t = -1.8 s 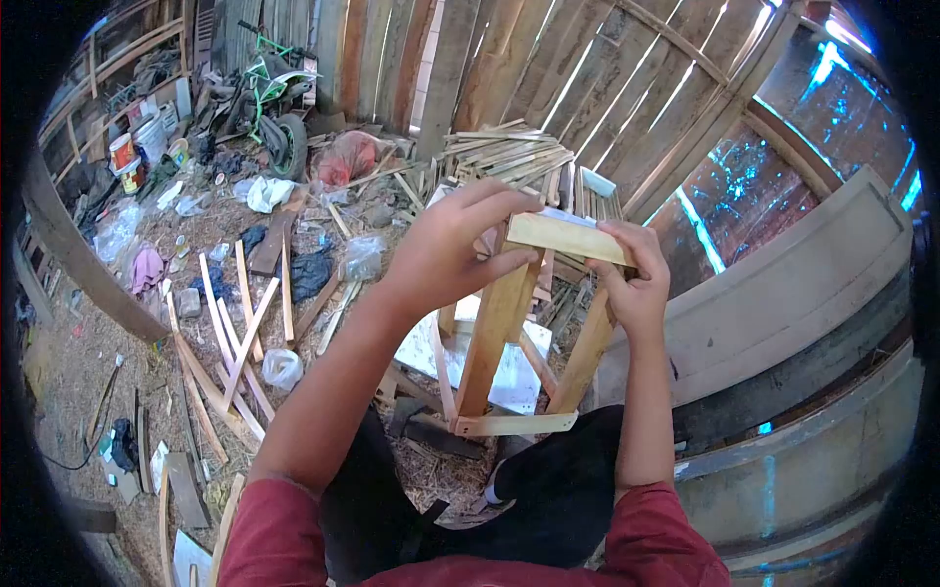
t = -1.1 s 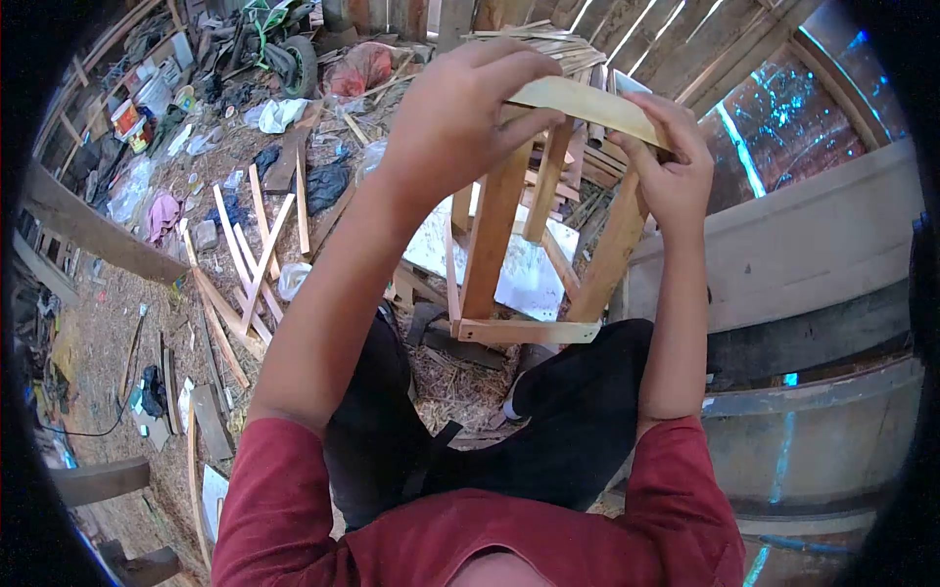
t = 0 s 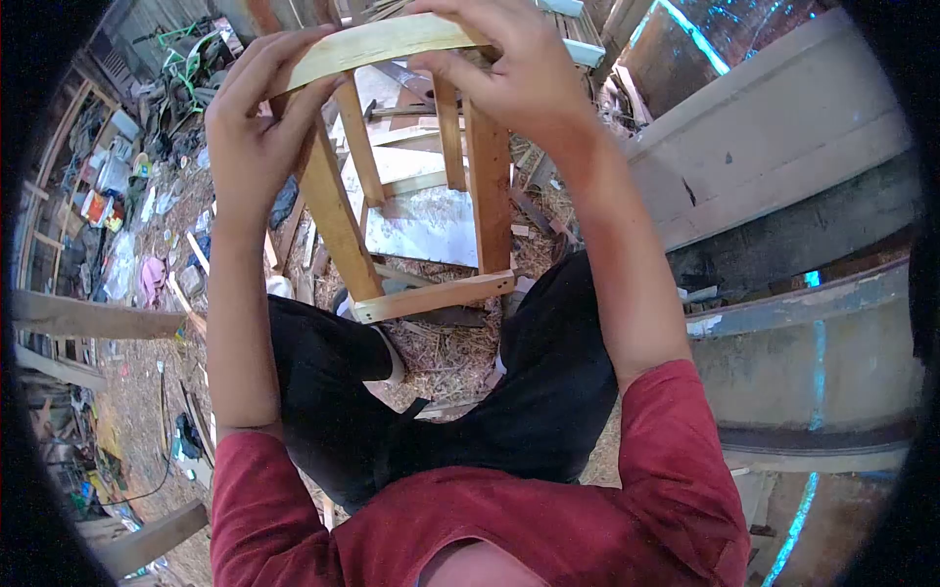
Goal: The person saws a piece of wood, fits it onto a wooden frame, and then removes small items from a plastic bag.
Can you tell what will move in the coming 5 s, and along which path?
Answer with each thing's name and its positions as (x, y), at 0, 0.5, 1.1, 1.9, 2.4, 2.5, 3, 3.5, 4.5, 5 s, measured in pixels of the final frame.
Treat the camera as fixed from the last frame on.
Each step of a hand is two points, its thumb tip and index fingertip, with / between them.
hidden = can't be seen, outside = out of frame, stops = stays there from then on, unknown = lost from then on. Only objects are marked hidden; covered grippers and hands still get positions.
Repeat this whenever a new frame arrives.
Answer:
short pale wooden slat: (378, 43) (379, 44) (379, 45) (380, 54) (375, 54) (381, 56) (388, 135) (381, 115) (373, 108) (396, 96)
wooden stool frame with white top: (411, 176) (415, 176) (411, 175) (398, 177) (388, 179) (390, 179) (376, 175) (373, 174) (380, 155) (434, 135)
left hand: (335, 75)/(327, 32) (331, 77)/(323, 32) (345, 80)/(334, 32) (334, 86)/(324, 38) (339, 90)/(325, 37) (339, 90)/(326, 38) (352, 173)/(333, 111) (342, 151)/(328, 97) (319, 116)/(259, 93) (303, 116)/(275, 97)
right hand: (419, 62)/(420, 3) (412, 65)/(411, 17) (412, 67)/(415, 19) (425, 67)/(411, 18) (422, 70)/(411, 18) (425, 73)/(414, 21) (441, 150)/(419, 81) (440, 136)/(415, 69) (522, 70)/(514, 36) (507, 106)/(525, 39)

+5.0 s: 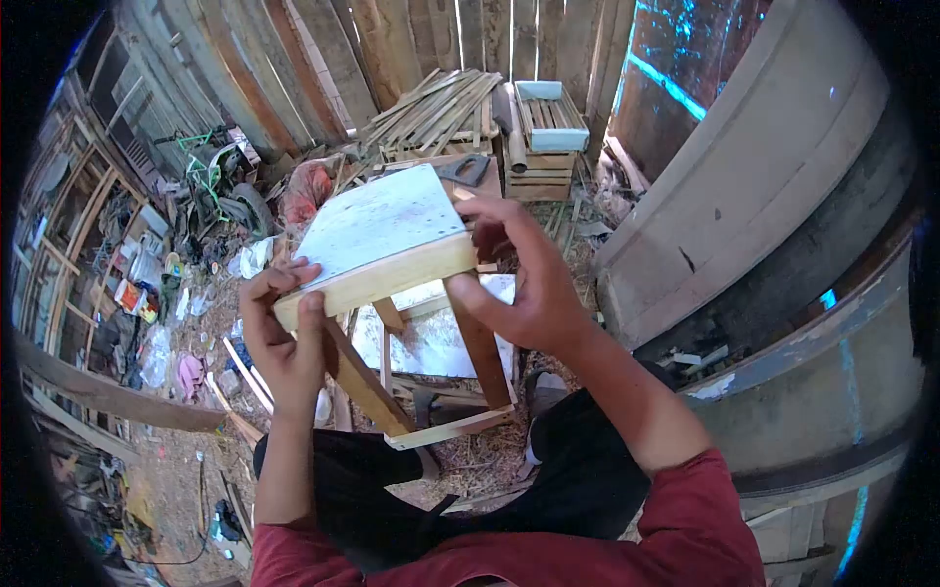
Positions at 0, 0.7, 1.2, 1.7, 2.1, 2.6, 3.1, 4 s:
short pale wooden slat: (378, 280) (391, 272) (394, 278) (388, 285) (384, 275) (374, 273) (362, 286) (363, 294)
wooden stool frame with white top: (411, 308) (440, 287) (435, 270) (408, 285) (399, 277) (378, 278) (354, 293) (360, 300)
left hand: (313, 294)/(288, 280) (288, 293)/(289, 283) (298, 286)/(294, 272) (307, 295)/(298, 281) (312, 294)/(305, 283) (313, 286)/(307, 277) (332, 303)/(312, 282) (342, 323)/(316, 286)
right hand: (462, 277)/(470, 209) (468, 269)/(465, 225) (482, 284)/(474, 247) (469, 290)/(463, 253) (455, 271)/(445, 230) (431, 285)/(426, 221) (403, 295)/(387, 245) (415, 305)/(385, 255)

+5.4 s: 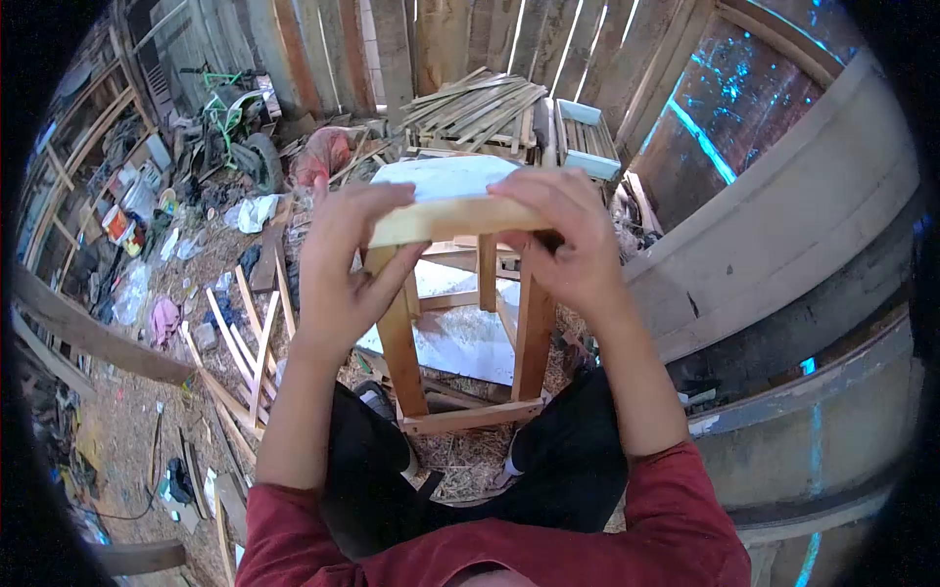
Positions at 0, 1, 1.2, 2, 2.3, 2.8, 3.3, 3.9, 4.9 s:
short pale wooden slat: (458, 219) (435, 106) (435, 112) (458, 210) (468, 264) (472, 270) (491, 269) (500, 267) (488, 268)
wooden stool frame with white top: (466, 301) (452, 234) (452, 239) (456, 314) (457, 299) (462, 302) (479, 304) (516, 305) (498, 313)
left hand: (418, 242)/(405, 200) (372, 113)/(384, 93) (383, 135)/(389, 109) (431, 239)/(425, 188) (442, 294)/(433, 243) (449, 301)/(442, 249) (452, 304)/(445, 252) (454, 294)/(441, 249) (453, 292)/(445, 246)
right hand: (493, 239)/(495, 190) (461, 118)/(466, 93) (464, 128)/(467, 100) (489, 231)/(495, 184) (500, 282)/(500, 230) (501, 288)/(500, 237) (542, 304)/(570, 207) (566, 281)/(575, 223) (556, 262)/(560, 240)

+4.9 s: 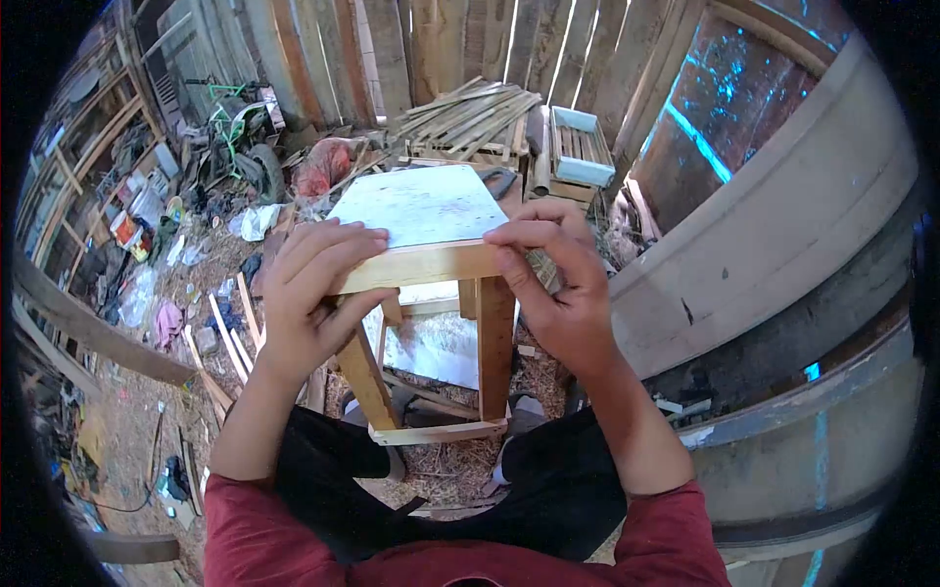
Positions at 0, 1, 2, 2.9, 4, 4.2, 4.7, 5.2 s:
short pale wooden slat: (419, 266) (397, 227) (379, 217) (402, 213) (406, 212) (385, 216) (380, 218) (379, 220)
wooden stool frame with white top: (429, 311) (438, 304) (446, 317) (439, 332) (439, 353) (438, 353) (448, 348) (447, 347)
left hand: (389, 290)/(376, 245) (321, 229)/(279, 188) (322, 212)/(326, 244) (389, 226)/(383, 210) (390, 227)/(382, 213) (348, 232)/(347, 215) (330, 237)/(331, 228) (327, 243)/(328, 233)
right hand: (492, 259)/(492, 236) (483, 213)/(482, 196) (429, 196)/(426, 210) (428, 206)/(435, 205) (433, 219)/(432, 209) (432, 218)/(432, 209) stops

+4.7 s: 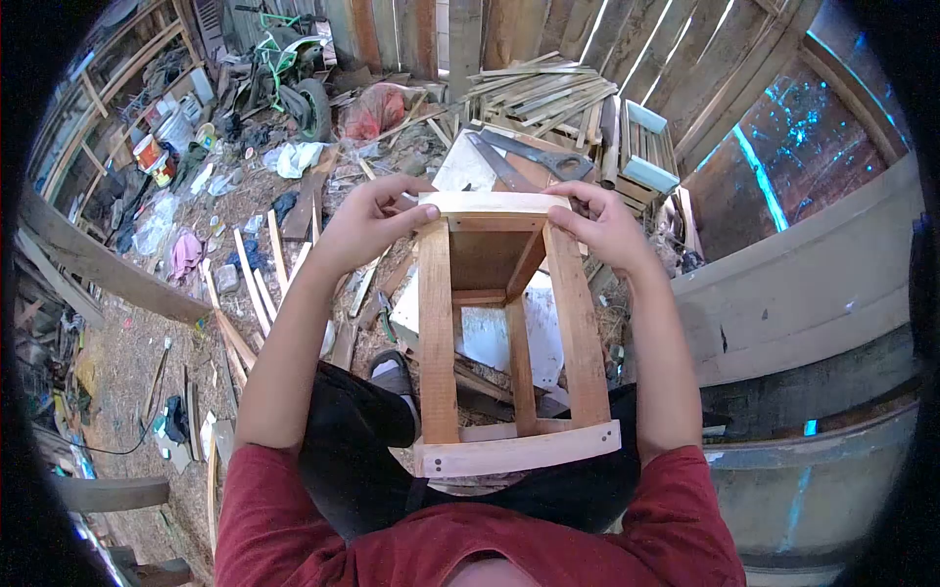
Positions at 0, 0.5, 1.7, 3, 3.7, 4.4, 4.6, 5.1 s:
wooden stool frame with white top: (507, 335) (506, 334) (478, 371) (471, 330) stops
left hand: (432, 213)/(429, 200) (428, 219)/(426, 206) (113, 347)/(147, 318) (313, 352)/(310, 347) (309, 347)/(301, 339) stops
right hand: (546, 214)/(543, 199) (547, 213)/(542, 199) (345, 515)/(312, 450) (327, 349)/(327, 340) (319, 342)/(321, 337) stops

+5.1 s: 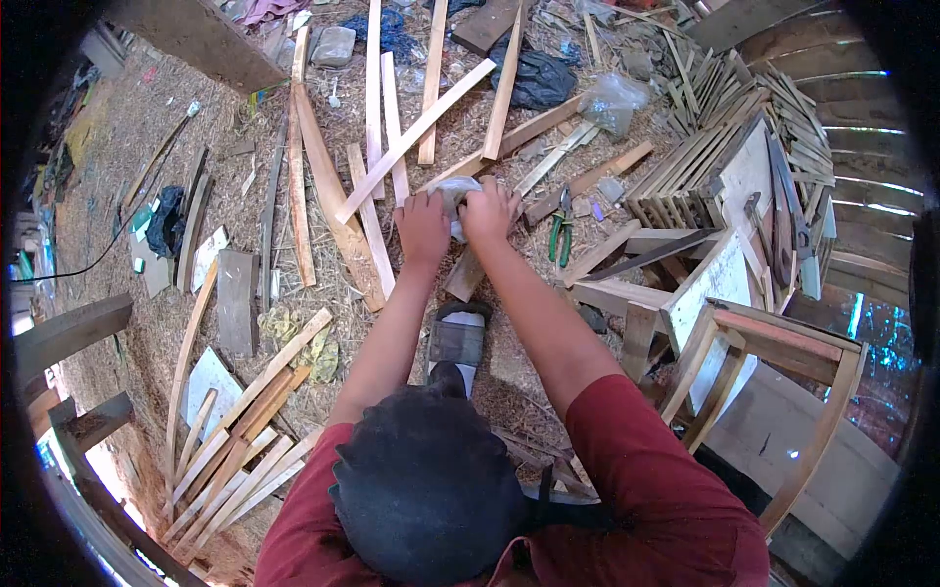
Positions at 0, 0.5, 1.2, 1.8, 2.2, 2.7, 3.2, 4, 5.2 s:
left hand: (443, 216)/(439, 194) (447, 214)/(444, 194) (456, 209)/(455, 202) (447, 208)/(442, 198) (460, 216)/(460, 205) (452, 215)/(449, 205) (452, 217)/(449, 206) (462, 218)/(460, 209) (464, 214)/(461, 200)
right hand: (466, 207)/(469, 201) (473, 201)/(477, 200) (480, 213)/(485, 209) (482, 220)/(483, 213) (473, 210)/(477, 205) (470, 200)/(470, 196) (479, 203)/(480, 200) (482, 209)/(487, 205) (476, 199)/(481, 195)

